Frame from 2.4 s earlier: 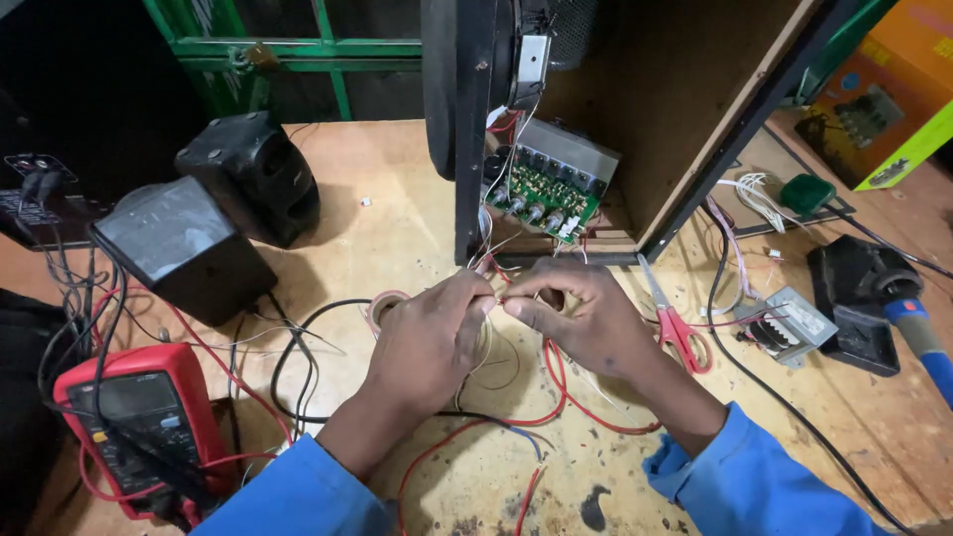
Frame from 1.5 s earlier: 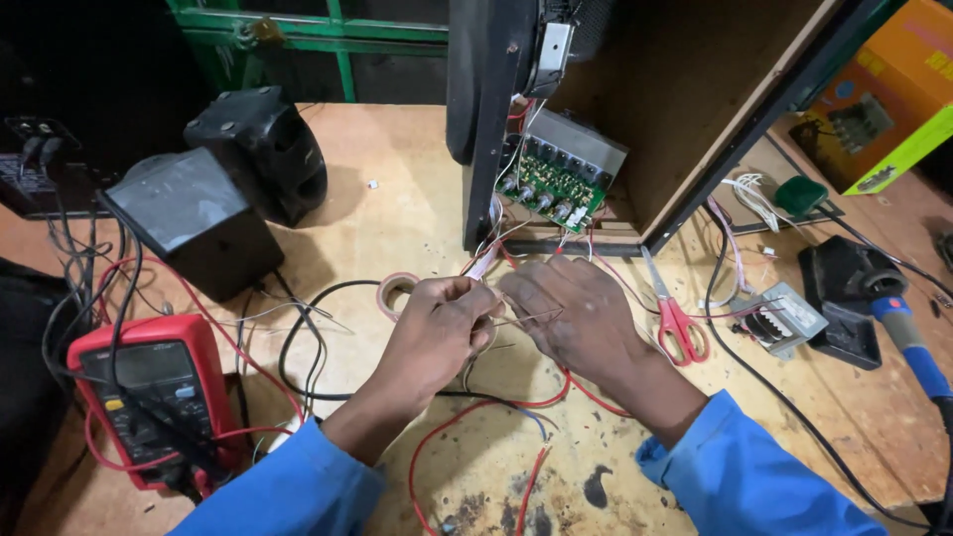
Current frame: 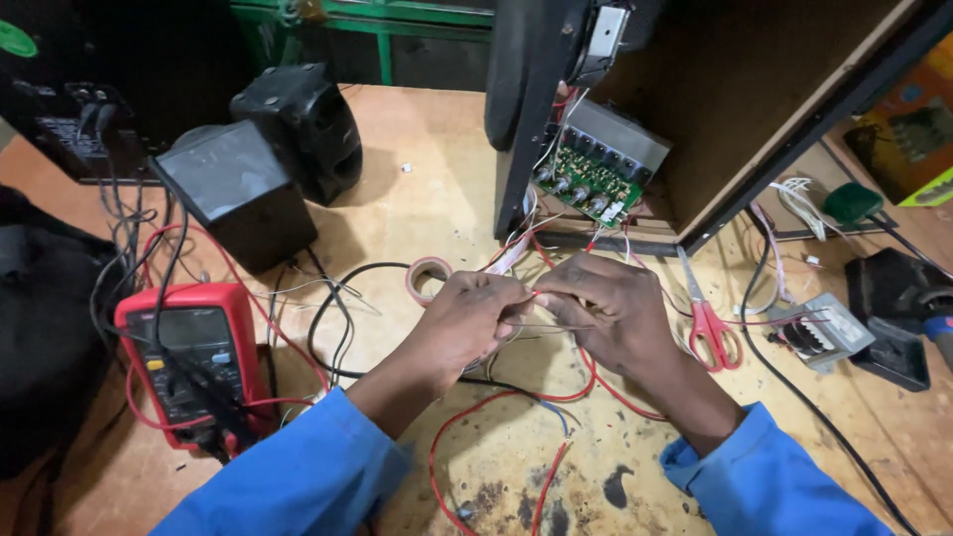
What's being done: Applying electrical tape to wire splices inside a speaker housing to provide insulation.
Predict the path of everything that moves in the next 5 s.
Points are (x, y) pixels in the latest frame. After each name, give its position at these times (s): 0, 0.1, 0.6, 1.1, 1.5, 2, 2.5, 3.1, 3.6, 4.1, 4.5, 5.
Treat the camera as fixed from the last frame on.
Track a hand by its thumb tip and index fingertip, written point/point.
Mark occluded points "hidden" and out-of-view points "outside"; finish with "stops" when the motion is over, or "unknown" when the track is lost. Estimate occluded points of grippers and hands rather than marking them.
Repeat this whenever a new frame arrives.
thin white spliced wire pair: (530, 298) (535, 296) (535, 296) (545, 302) (546, 307) (551, 322) (555, 386) (557, 444) (545, 461) (563, 483) (552, 462) (481, 436)
left hand: (527, 290)/(523, 316) (524, 292)/(523, 315) (530, 294)/(532, 313) (543, 311)/(547, 320) (545, 332)/(550, 337) (547, 342)/(549, 350) (549, 439)/(569, 431) outside outside (497, 522)/outside (548, 488)/(549, 521) (461, 446)/(462, 470)
right hand: (545, 293)/(533, 292) (540, 291)/(532, 284) (552, 298)/(540, 288) (555, 292)/(546, 302) (562, 301)/(560, 311) (573, 310)/(566, 306) (591, 295)/(595, 256) (555, 390)/(540, 425) (532, 476)/(520, 525) (538, 513)/outside (520, 512)/outside (503, 392)/(542, 439)

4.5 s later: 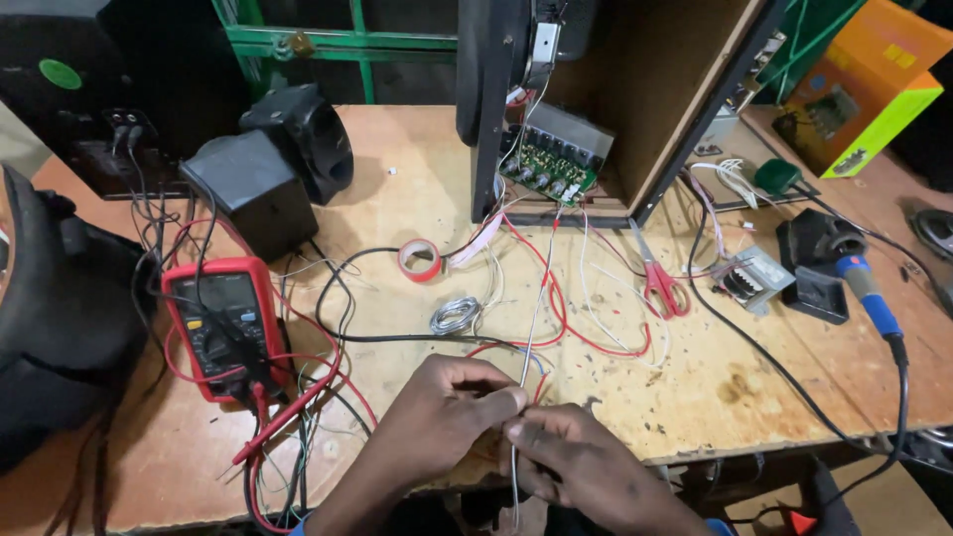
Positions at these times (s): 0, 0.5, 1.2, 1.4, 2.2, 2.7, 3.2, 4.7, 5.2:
red electrical tape roll: (420, 261) (420, 261) (430, 233) (462, 264) (529, 303) (509, 294) (489, 277) (487, 279) (444, 260)
thin white spliced wire pair: (526, 369) (465, 344) (467, 343) (445, 331) (484, 359) stops
left hand: (525, 393)/(528, 419) (453, 370)/(455, 391) (463, 374)/(460, 387) (457, 359)/(448, 349) (510, 319)/(524, 321) (514, 307)/(515, 328) (489, 288)/(491, 296) (487, 296)/(491, 299) (444, 272)/(444, 272)
right hand: (506, 425)/(520, 468) (483, 319)/(518, 357) (427, 251)/(438, 246) (471, 259)/(491, 293) (556, 266)/(516, 309) (526, 273)/(487, 277) (506, 289)/(503, 275) (508, 290)/(505, 292) (520, 295)/(526, 305)

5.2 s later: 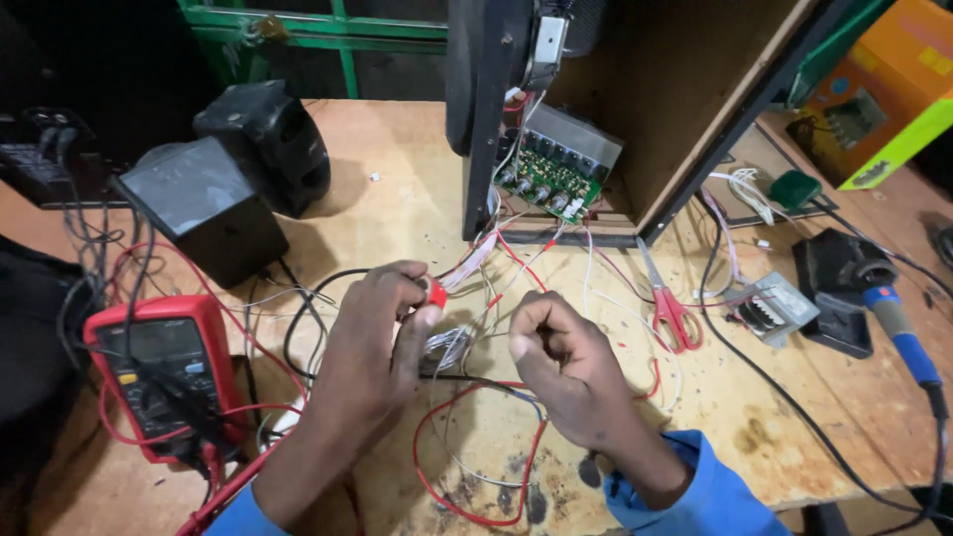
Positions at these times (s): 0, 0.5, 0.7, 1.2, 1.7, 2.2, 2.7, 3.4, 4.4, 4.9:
red electrical tape roll: (426, 295) (469, 324) (477, 326) (488, 339) (483, 359) (488, 347) (497, 355) (498, 341) (486, 320) hidden
red-handled scissors: (667, 305) (667, 305) (667, 305) (667, 305) (667, 305) (667, 305) (664, 302) (617, 362) (594, 327) (619, 318)
cut strip of red tape: hidden hidden hidden hidden hidden hidden hidden hidden (509, 281) (432, 252)
left hand: (426, 311)/(426, 308) (470, 341)/(470, 343) (479, 353)/(479, 348) (501, 356)/(505, 313) (507, 357)/(493, 347) (504, 337)/(498, 355) (505, 301)/(514, 312) (503, 327)/(530, 288) (493, 331)/(515, 261) (440, 295)/(439, 221)
right hand: (514, 339)/(520, 349) (491, 329)/(489, 333) (501, 340)/(502, 343) (513, 353)/(526, 358) (530, 340)/(528, 351) (579, 301)/(581, 312) (662, 327)/(688, 289) (653, 396)/(611, 350) (620, 352)/(592, 329) (640, 301)/(649, 307)

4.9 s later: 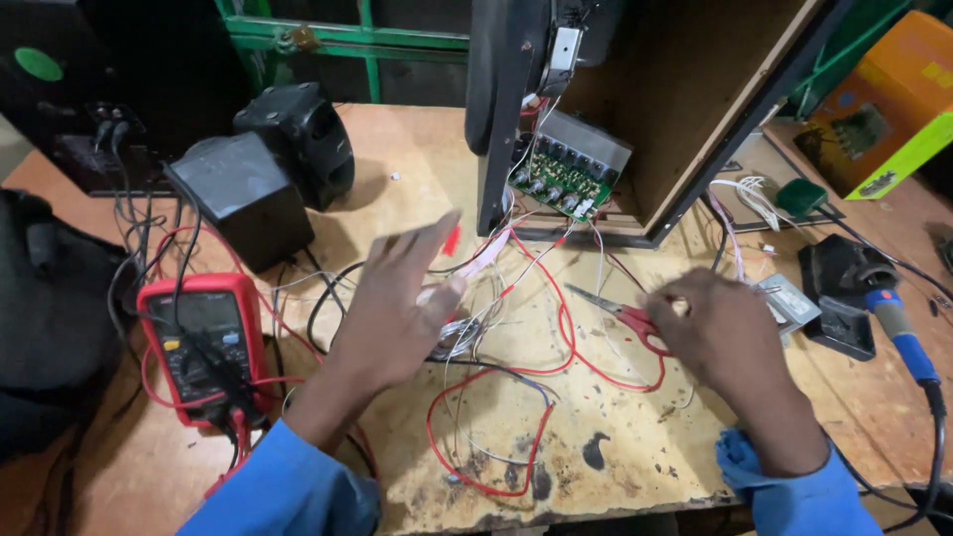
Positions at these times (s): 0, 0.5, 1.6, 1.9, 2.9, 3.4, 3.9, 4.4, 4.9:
thin white spliced wire pair: (454, 351) (454, 351) (470, 296) (476, 337) (449, 342) (451, 341) (453, 346) (449, 346) (446, 339)
cut strip of red tape: (451, 240) (515, 247) (531, 230) (495, 281) (455, 337) (460, 347) (467, 357) (465, 357) (467, 337)
left hand: (458, 278)/(458, 213) (509, 322)/(491, 218) (446, 289)/(484, 320) (462, 336)/(476, 345) (442, 340)/(449, 337) (442, 345)/(453, 342) (439, 357)/(459, 353) (442, 354)/(451, 360) (432, 349)/(437, 355)
right hand: (646, 295)/(655, 303) (509, 252)/(514, 275) (519, 266)/(527, 237) (490, 324)/(490, 286) (460, 332)/(448, 343) (457, 331)/(453, 352) (454, 332)/(464, 357) (452, 334)/(463, 357) (473, 320)/(473, 348)

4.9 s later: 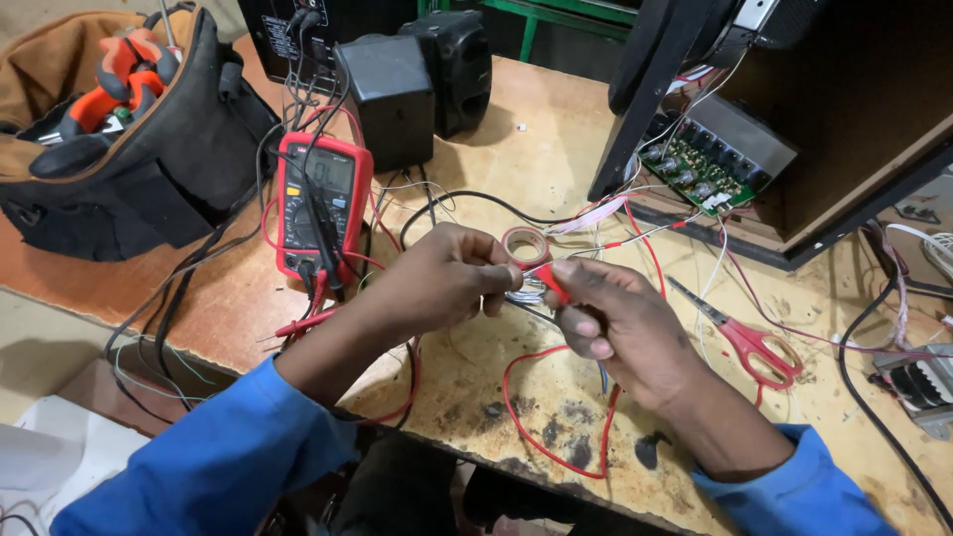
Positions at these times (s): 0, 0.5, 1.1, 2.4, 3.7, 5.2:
thin white spliced wire pair: (530, 271) (515, 291) (510, 293) (509, 292) (521, 286) (519, 291)
cut strip of red tape: (551, 280) (538, 275) (531, 288) (523, 299) (520, 304) (528, 303)
left hand: (511, 282)/(514, 289) (501, 301)/(505, 312) (496, 298)/(500, 307) (489, 302)/(495, 300) (513, 294)/(508, 300) (538, 293)/(525, 319)
right hand: (562, 264)/(553, 294) (552, 267)/(539, 285) (541, 276)/(531, 301) (528, 291)/(518, 305) (531, 294)/(523, 320) (535, 292)/(526, 293)

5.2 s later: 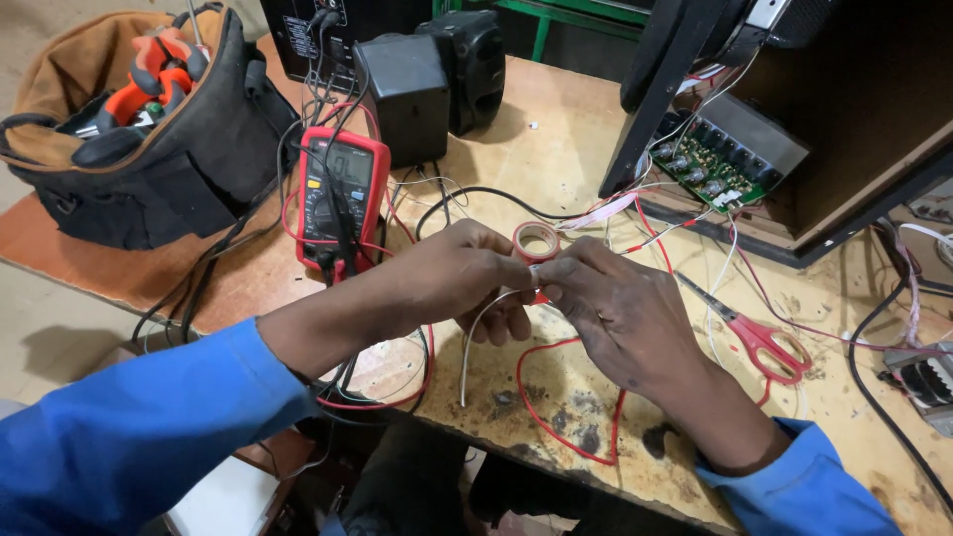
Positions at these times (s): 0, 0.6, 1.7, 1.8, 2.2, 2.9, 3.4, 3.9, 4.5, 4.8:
thin white spliced wire pair: (530, 283) (536, 283) (536, 267) (537, 268) (543, 266) (553, 274) (546, 283) (549, 273) (600, 284) (653, 308)
cut strip of red tape: (539, 295) (536, 285) (536, 262) (537, 264) (543, 265) hidden hidden hidden hidden hidden
left hand: (549, 285)/(536, 311) (531, 298)/(517, 313) (534, 285)/(538, 274) (534, 284)/(544, 272) (536, 276)/(548, 273) (507, 302)/(527, 292) (520, 311)/(525, 301) (524, 303)/(516, 301) (588, 308)/(566, 301) (641, 336)/(616, 326)
right hand: (547, 284)/(537, 286) (547, 282)/(535, 278) (553, 272)/(564, 251) (550, 278)/(561, 256) (558, 270)/(546, 260) (551, 288)/(552, 277) (549, 291)/(556, 292) (557, 288)/(566, 290) (666, 209)/(662, 196) (684, 204)/(710, 168)

